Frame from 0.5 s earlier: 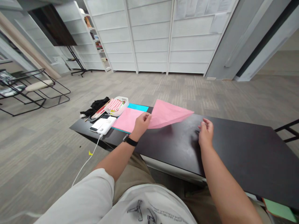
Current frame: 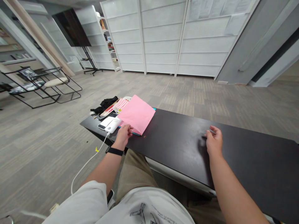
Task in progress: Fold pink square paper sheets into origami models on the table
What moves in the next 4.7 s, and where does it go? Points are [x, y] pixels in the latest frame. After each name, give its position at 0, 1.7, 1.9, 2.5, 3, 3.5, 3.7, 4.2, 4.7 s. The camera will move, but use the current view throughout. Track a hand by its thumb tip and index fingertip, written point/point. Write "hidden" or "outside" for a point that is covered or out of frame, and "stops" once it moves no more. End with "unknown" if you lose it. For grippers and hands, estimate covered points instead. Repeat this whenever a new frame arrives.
pink square paper sheet: [137, 114] [137, 121] stops
left hand: [131, 125]/[130, 126] [150, 123]/[146, 116] [148, 119]/[145, 115] [146, 122]/[142, 115] [146, 120]/[143, 116] [169, 112]/[169, 115] [178, 119]/[177, 126] [181, 121]/[177, 129] [180, 119]/[177, 126]
right hand: [207, 130]/[210, 127] [205, 130]/[205, 128] [205, 130]/[204, 128] [206, 130]/[204, 128] [205, 131]/[204, 128] [213, 129]/[214, 127] [212, 128]/[210, 126] [195, 124]/[194, 124] [190, 121]/[187, 124]

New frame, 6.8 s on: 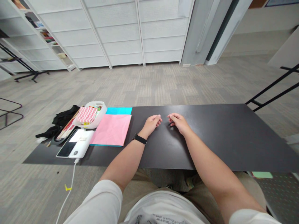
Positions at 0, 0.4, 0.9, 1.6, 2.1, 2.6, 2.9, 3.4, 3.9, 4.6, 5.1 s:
pink square paper sheet: [112, 129] [112, 129] [112, 129] [107, 129] [153, 126] [164, 129] [164, 129] [163, 129] [163, 129] [163, 125] [161, 124]
left hand: [160, 115]/[161, 121] [141, 114]/[140, 111] [124, 134]/[118, 131] [116, 131]/[115, 127] [161, 131]/[160, 126] [175, 139]/[175, 127] [176, 134]/[173, 123] [154, 127]/[152, 118] [155, 147]/[157, 133] [153, 140]/[153, 138] [152, 140]/[153, 136]

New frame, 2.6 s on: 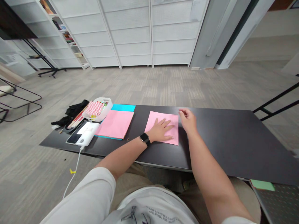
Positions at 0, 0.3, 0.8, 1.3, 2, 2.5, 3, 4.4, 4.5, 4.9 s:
pink square paper sheet: [163, 128] [164, 128] [163, 127] [163, 127] [162, 124] [161, 123] [162, 121] [166, 125] stops
left hand: [173, 138]/[174, 126] [174, 133]/[172, 123] [153, 125]/[153, 116] [152, 144]/[156, 131] [151, 137]/[152, 135] [150, 136]/[152, 133] [147, 130]/[151, 128] [151, 124]/[149, 112] [156, 121]/[155, 112] [170, 130]/[176, 125]

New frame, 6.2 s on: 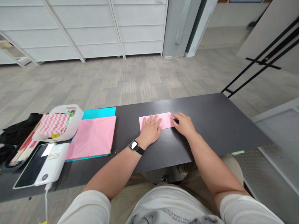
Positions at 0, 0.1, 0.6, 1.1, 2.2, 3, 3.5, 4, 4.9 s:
pink square paper sheet: [156, 122] [156, 122] [156, 122] [157, 122] [159, 120] [156, 119] [153, 120] [153, 118] [164, 124]
left hand: [161, 127]/[162, 119] [160, 127]/[162, 119] [160, 127]/[161, 119] [160, 127]/[161, 119] [149, 126]/[149, 114] [156, 126]/[159, 120] [156, 127]/[157, 122] [154, 125]/[156, 126] [160, 134]/[164, 136]
right hand: [173, 121]/[170, 117] [171, 121]/[169, 116] [167, 125]/[167, 119] [178, 120]/[177, 114] [166, 123]/[164, 118] [163, 124]/[162, 119] [169, 124]/[163, 122] [169, 121]/[165, 118] [173, 117]/[174, 117]

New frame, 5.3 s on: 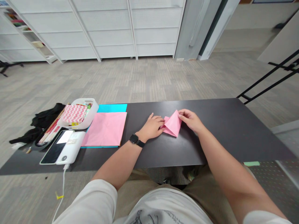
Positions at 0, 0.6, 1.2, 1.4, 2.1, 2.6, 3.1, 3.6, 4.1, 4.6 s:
pink square paper sheet: [172, 124] [170, 121] [170, 122] [170, 123] [170, 123] [169, 124] [164, 121] [161, 120] stops
left hand: [164, 128]/[167, 126] [162, 125]/[163, 125] [162, 122]/[163, 120] [163, 124]/[164, 120] [164, 128]/[167, 123] [164, 127]/[166, 123] [160, 125]/[163, 121] [159, 123]/[161, 121] [160, 125]/[161, 120] [163, 127]/[162, 121]
right hand: [177, 115]/[177, 114] [170, 113]/[167, 111] [170, 116]/[167, 115] [169, 116]/[167, 116] [169, 117]/[166, 117] [167, 117]/[165, 114] [169, 117]/[167, 116] [166, 118]/[164, 117] [166, 125]/[162, 118] [166, 123]/[164, 119]

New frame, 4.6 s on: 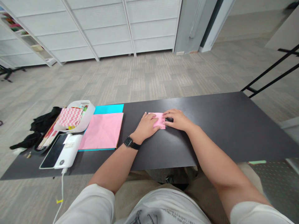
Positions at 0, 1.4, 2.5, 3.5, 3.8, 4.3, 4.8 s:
pink square paper sheet: [156, 121] [159, 123] [159, 122] [161, 116] [161, 109] [159, 107] [156, 106]
left hand: [160, 127]/[159, 121] [165, 132]/[168, 129] [166, 137]/[167, 133] [153, 119]/[150, 112] [152, 115]/[150, 111] [151, 112]/[146, 109] [148, 111]/[146, 112]
right hand: [164, 123]/[161, 118] [168, 113]/[170, 108] [167, 115]/[169, 108] [170, 114]/[170, 114] [171, 108]/[172, 110] [171, 108]/[171, 110] [170, 108]/[170, 106]

